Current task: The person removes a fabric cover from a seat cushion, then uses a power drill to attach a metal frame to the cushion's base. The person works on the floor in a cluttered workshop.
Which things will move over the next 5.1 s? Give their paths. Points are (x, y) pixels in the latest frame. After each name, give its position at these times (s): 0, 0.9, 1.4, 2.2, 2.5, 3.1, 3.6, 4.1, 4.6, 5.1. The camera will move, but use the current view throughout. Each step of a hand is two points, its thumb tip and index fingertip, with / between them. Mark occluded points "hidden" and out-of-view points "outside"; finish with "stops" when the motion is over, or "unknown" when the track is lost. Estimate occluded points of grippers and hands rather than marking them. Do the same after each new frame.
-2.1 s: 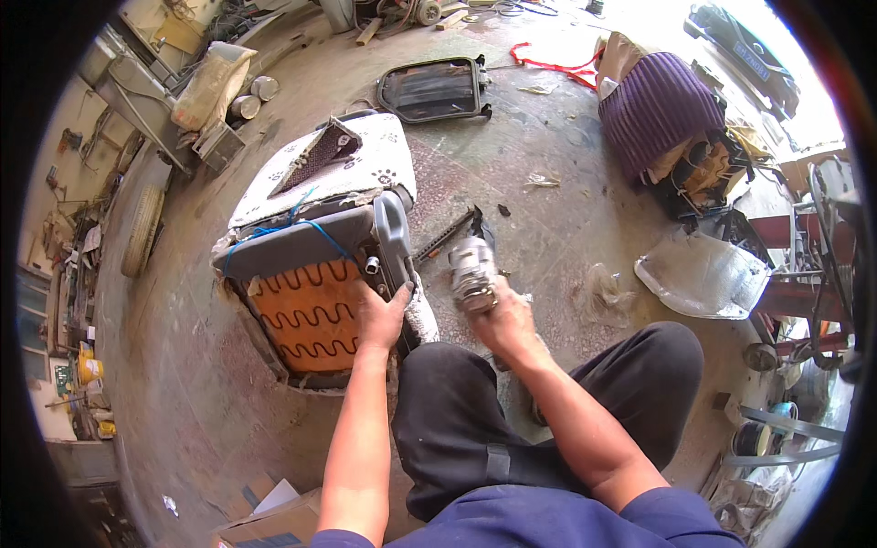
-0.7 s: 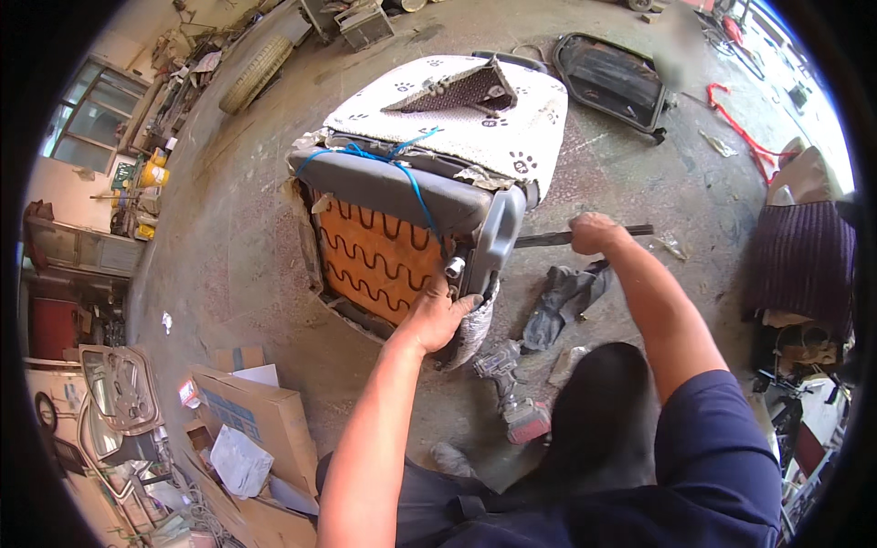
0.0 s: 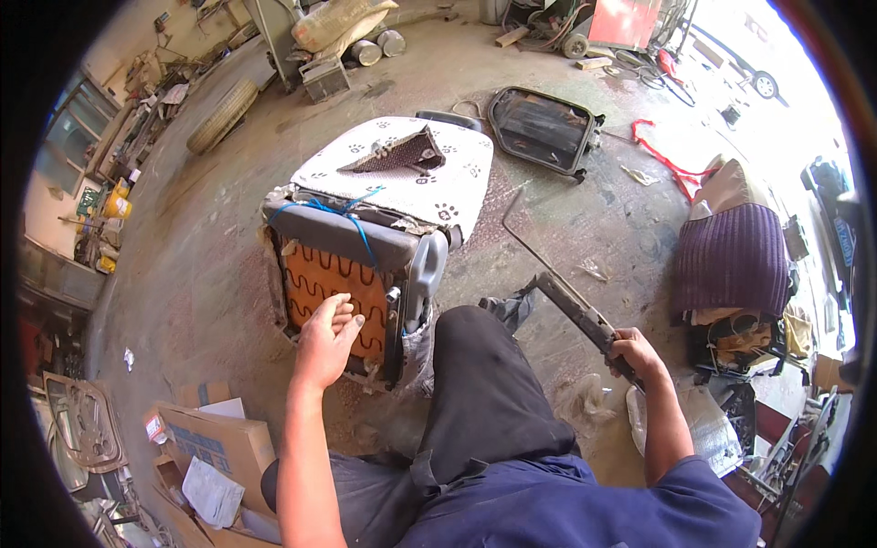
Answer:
black metal seat rail: (586, 319) (315, 358) (286, 328) (250, 298) (274, 266) (293, 260) (294, 257) (293, 254) (297, 247) (300, 247)
left hand: (360, 320)/(347, 297) (328, 369)/(313, 349) (294, 355)/(271, 351) (256, 298)/(255, 293) (274, 285)/(262, 272) (301, 273)/(276, 254) (298, 276)/(280, 245) (298, 275)/(278, 251) (299, 268)/(280, 245) (300, 271)/(280, 243)
right hand: (611, 352)/(607, 351) (346, 328)/(313, 316) (398, 224)/(402, 210) (397, 228)/(403, 213) (407, 225)/(415, 209) (415, 228)/(416, 214) (419, 214)/(422, 204) (429, 211)/(433, 202) (439, 209)/(442, 202) (443, 209)/(445, 201)

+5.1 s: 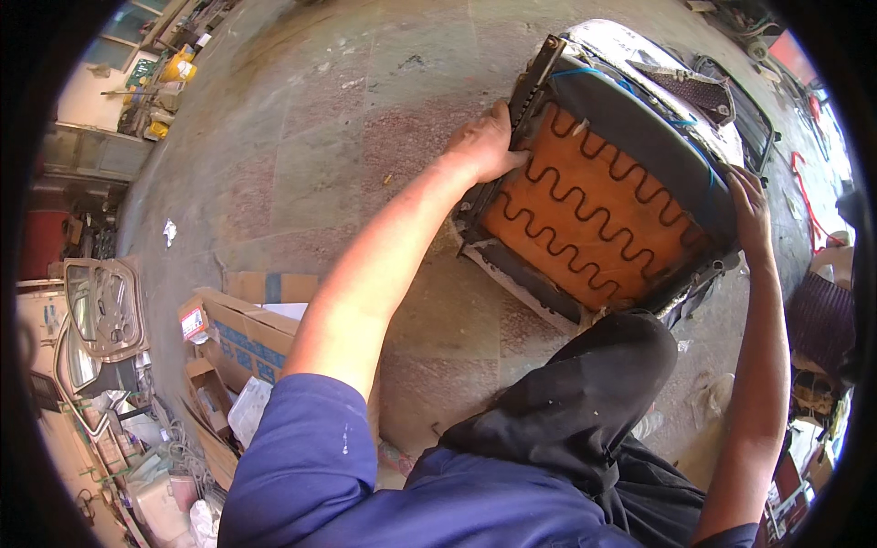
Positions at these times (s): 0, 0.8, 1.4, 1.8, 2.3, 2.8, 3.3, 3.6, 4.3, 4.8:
car seat with orange foam and springs: (610, 181) (618, 176) (613, 177) (616, 176) (711, 188) (710, 213) (707, 207) (705, 203) (708, 199) (690, 162)
black metal seat rail: (518, 126) (503, 129) (503, 133) (491, 139) (621, 137) (609, 139) (604, 138) (604, 138) (578, 131) (539, 107)
left hand: (525, 158)/(493, 110) (517, 160)/(490, 115) (520, 161)/(505, 120) (512, 159)/(500, 145) (637, 158)/(610, 156) (631, 153)/(601, 147) (630, 152)/(601, 147) (628, 151)/(600, 147) (605, 131)/(578, 127) (578, 122)/(545, 114)
right hand: (731, 179)/(723, 167) (727, 178)/(719, 167) (751, 193)/(753, 183) (722, 249)/(703, 239) (787, 211)/(779, 208) (640, 326)/(645, 322) (606, 360)/(627, 346) (622, 368)/(628, 359) (728, 370)/(728, 363) (664, 383)/(672, 378)

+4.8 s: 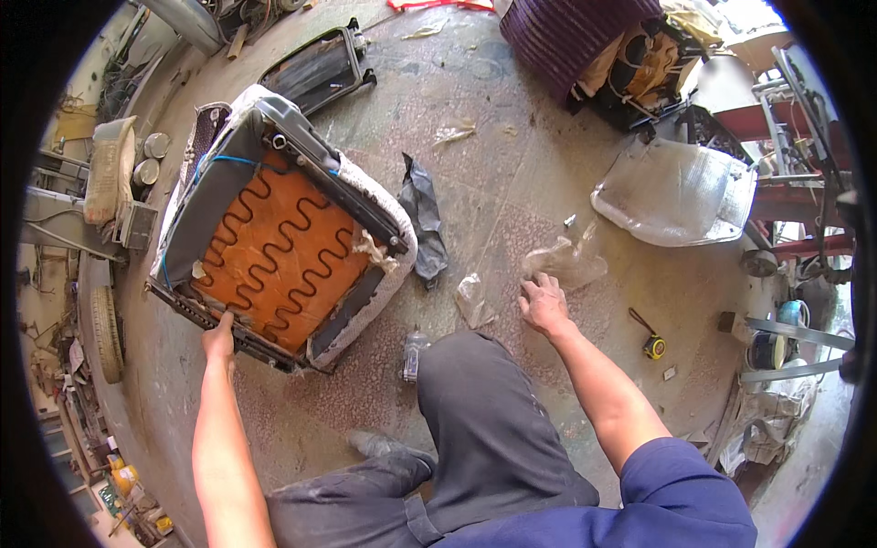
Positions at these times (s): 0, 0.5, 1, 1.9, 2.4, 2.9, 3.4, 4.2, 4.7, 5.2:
car seat with orange foam and springs: (274, 230) (281, 218) (289, 234) (284, 212) (250, 245) (267, 295) stops
black metal seat rail: (223, 329) (232, 329) (228, 360) (238, 338) (246, 305) (249, 297) (260, 302) (260, 307) stops
left hand: (240, 305)/(236, 317) (245, 312)/(241, 318) (240, 352)/(231, 345) (252, 325)/(251, 331) (265, 299)/(264, 313) (260, 287)/(254, 305) (259, 289)/(250, 302) (251, 290)/(246, 296) stops
right hand: (532, 299)/(536, 283) (555, 202)/(561, 180) (539, 142)/(549, 129) (537, 154)/(539, 140) (414, 266)/(412, 265) (332, 363)/(336, 359) (331, 361)/(336, 356) (336, 358)/(342, 353) (343, 356)/(349, 350) (344, 358)/(348, 353)

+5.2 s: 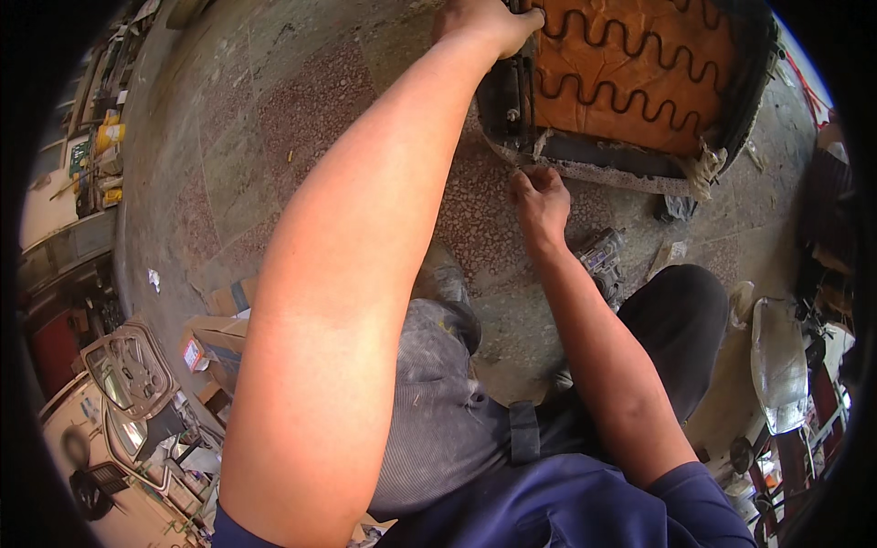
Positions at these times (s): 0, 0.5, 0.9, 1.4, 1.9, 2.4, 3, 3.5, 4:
black metal seat rail: (513, 48) (486, 44) (434, 41) (405, 56) (391, 59) (402, 40) (436, 49) (215, 67) (137, 139)
torn strip of clear plastic film: hidden (509, 62) (509, 62) (507, 71) (606, 26) (519, 27) (543, 20) (454, 15) hidden
left hand: (539, 15)/(498, 14) (514, 2)/(482, 7) outside/(435, 11) (426, 31)/(398, 41) (424, 34)/(396, 48) (440, 42)/(415, 47) (461, 69)/(440, 71) (276, 72)/(248, 93) (180, 131)/(163, 145)
right hand: (515, 172)/(520, 172) (524, 172)/(528, 170) (522, 151)/(527, 133) (515, 127)/(517, 132) (788, 103)/(779, 94) (620, 74)/(601, 90) (551, 42)/(541, 65) (383, 83)/(394, 92) unknown

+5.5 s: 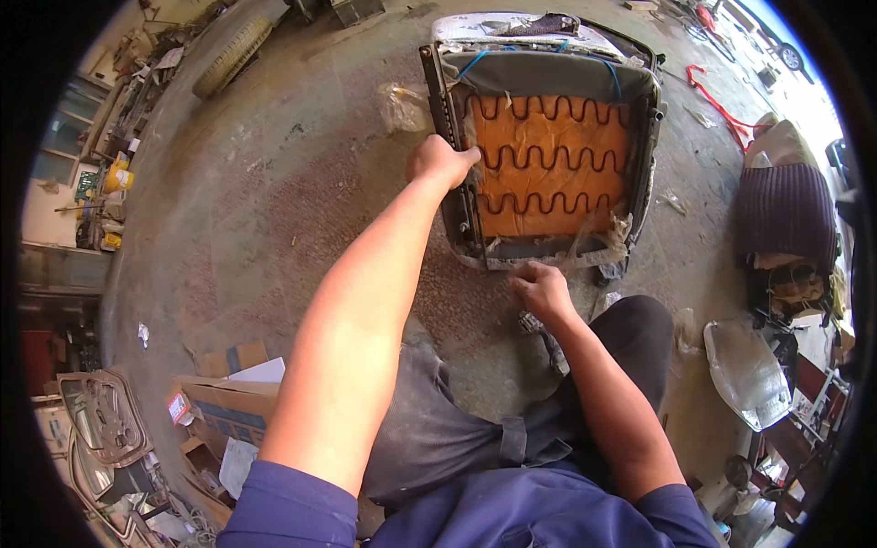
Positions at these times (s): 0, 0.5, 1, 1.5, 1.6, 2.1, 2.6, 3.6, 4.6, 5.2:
right hand: (513, 282)/(510, 274) (481, 261)/(485, 257) (475, 252)/(481, 249) (469, 247)/(475, 244) (470, 245)/(475, 243) (471, 241)/(476, 239) (467, 239)/(476, 244) (461, 233)/(466, 243) (458, 234)/(463, 246) (465, 233)/(472, 248)

